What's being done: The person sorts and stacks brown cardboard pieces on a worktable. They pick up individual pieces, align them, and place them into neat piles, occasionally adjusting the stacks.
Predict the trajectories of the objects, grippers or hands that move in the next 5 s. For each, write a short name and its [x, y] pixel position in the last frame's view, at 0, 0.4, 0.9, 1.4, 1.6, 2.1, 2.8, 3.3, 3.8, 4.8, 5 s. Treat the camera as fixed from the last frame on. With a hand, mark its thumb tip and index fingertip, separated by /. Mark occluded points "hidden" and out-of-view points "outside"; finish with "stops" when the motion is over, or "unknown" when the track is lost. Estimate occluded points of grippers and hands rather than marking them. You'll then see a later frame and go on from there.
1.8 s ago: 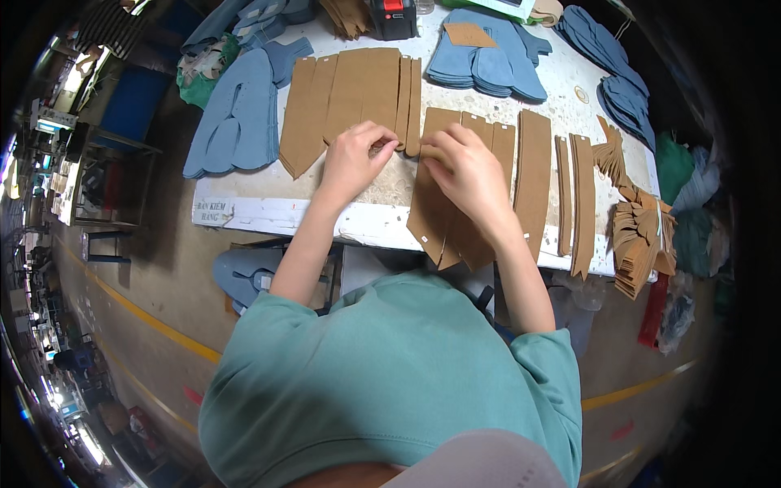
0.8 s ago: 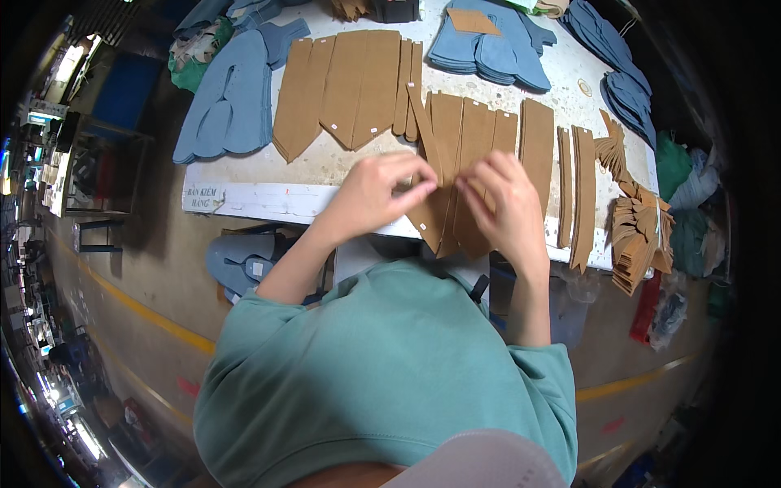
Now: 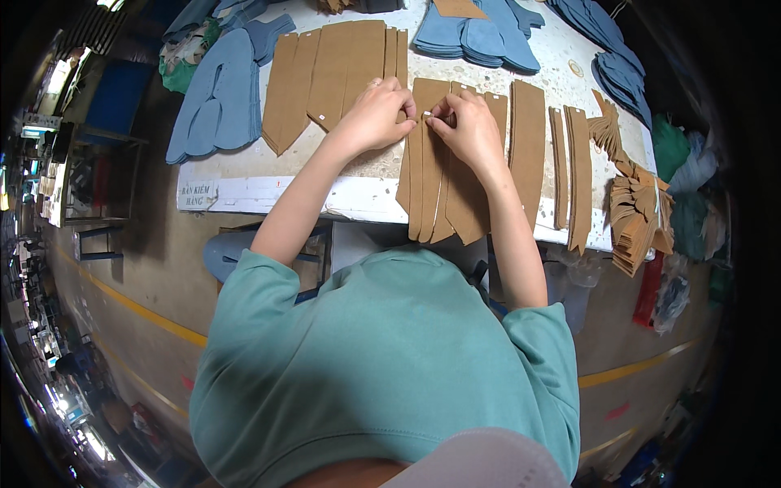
narrow brown strip: [431, 181] [436, 171] [434, 168] [442, 150] [521, 81] [585, 163] [563, 161] stops
narrow brown strip: [416, 181] [421, 168] [419, 168] [433, 150] [515, 82] [581, 163] hidden hidden hidden hidden hidden
medium-width brown pointed piece: [497, 128] [497, 128] [497, 128] [497, 128] [497, 128] [497, 128] [497, 128] [497, 128] [499, 156] [464, 155] [463, 158]
medium-width brown pointed piece: [463, 183] [463, 183] [463, 183] [463, 183] [463, 183] [463, 183] [463, 183] [463, 183] [463, 183] [477, 138] [478, 141]
left hand: [412, 124]/[406, 109] [424, 100]/[422, 86] [427, 97]/[431, 90] [450, 55]/[480, 92] [520, 68]/[530, 99] [577, 210]/[578, 232] [531, 287]/[532, 296] [441, 187]/[442, 182] [455, 203]/[445, 188] [437, 200]/[452, 193] [441, 205]/[451, 194]
right hand: [433, 122]/[441, 115] [445, 103]/[445, 98] [443, 102]/[445, 87] [466, 82]/[468, 74] [545, 68]/[541, 57] [587, 95]/[585, 90] [566, 161]/[578, 143] [525, 178]/[538, 153] [498, 174]/[506, 169] [466, 190]/[472, 156] [463, 201]/[470, 164]

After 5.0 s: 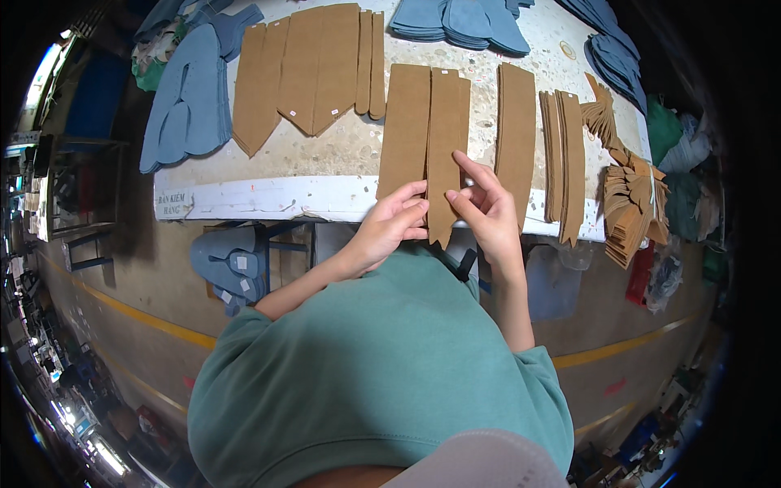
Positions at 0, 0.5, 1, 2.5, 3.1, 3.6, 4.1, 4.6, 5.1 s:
medium-width brown pointed piece: [445, 156] [458, 152] [600, 118] [577, 166] stops
medium-width brown pointed piece: [463, 134] [464, 153] [606, 122] hidden hidden hidden hidden hidden hidden
wide brown pointed piece: hidden [447, 150] [447, 150] [447, 150] [458, 174] [412, 159] [413, 159] [448, 143] [519, 136]
wide brown pointed piece: [405, 140] [405, 140] [405, 140] [405, 140] [408, 152] [392, 122] [411, 159] [447, 145] [515, 138]
left hand: [424, 200]/[435, 186] [447, 226]/[459, 221] [437, 218]/[451, 219] [367, 162]/[362, 133] [397, 191]/[399, 159] [388, 185]/[410, 174] [403, 201]/[410, 178] [428, 219]/[438, 206] [425, 217]/[438, 213]
right hand: [448, 195]/[455, 155] [469, 164]/[472, 123] [601, 121]/[601, 86] [471, 171]/[492, 126] [460, 185]/[471, 132] [420, 152]/[420, 108] [432, 201]/[435, 161] [473, 151]/[454, 120] [526, 147]/[528, 119]

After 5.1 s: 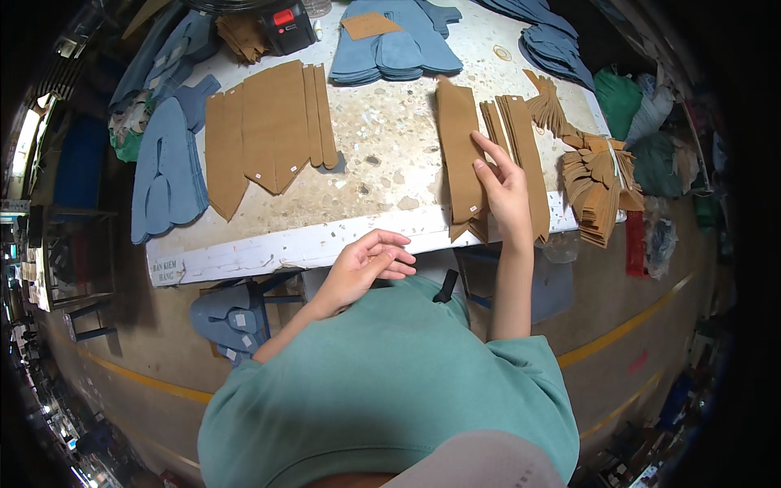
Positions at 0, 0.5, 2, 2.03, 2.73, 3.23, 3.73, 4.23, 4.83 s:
wide brown pointed piece: [461, 152] [482, 125] [423, 164] stops
wide brown pointed piece: [461, 155] [482, 127] hidden hidden hidden hidden hidden hidden hidden
wide brown pointed piece: [289, 124] [289, 124] [289, 124] [289, 124] [396, 207] [407, 146] [407, 148] [407, 148] [397, 170]
wide brown pointed piece: [259, 129] [259, 129] [259, 129] [259, 129] [259, 129] [259, 129] [236, 148] [355, 117] [356, 184]
left hand: [393, 249]/[405, 242] [390, 249]/[403, 243] [287, 171]/[283, 166] [286, 173]/[283, 168] [263, 159]/[246, 154] [257, 156]/[243, 149] [214, 153]/[219, 128] [351, 135]/[337, 93] [366, 242]/[360, 202]
right hand: [475, 160]/[473, 133] [491, 127]/[491, 91] [402, 189]/[395, 171] [391, 190]/[381, 176] [404, 192]/[383, 161] [425, 173]/[424, 137] [423, 183]/[416, 152] [423, 184]/[417, 153] [419, 213]/[413, 170]

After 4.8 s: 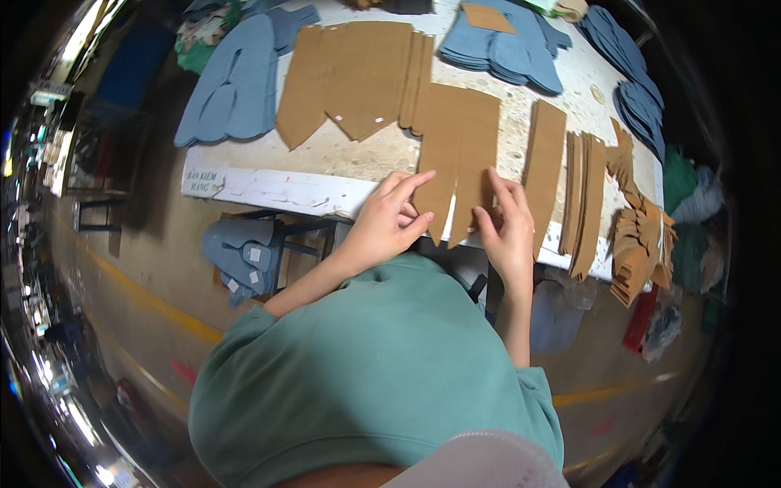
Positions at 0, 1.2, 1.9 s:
wide brown pointed piece: [439, 159] [439, 138] [439, 138]
medium-width brown pointed piece: [311, 83] [310, 90] [473, 188]
left hand: [425, 218]/[433, 177] [308, 152]/[308, 141] [295, 99]/[283, 94]
right hand: [482, 210]/[491, 167] [389, 177]/[384, 146] [492, 201]/[474, 143]

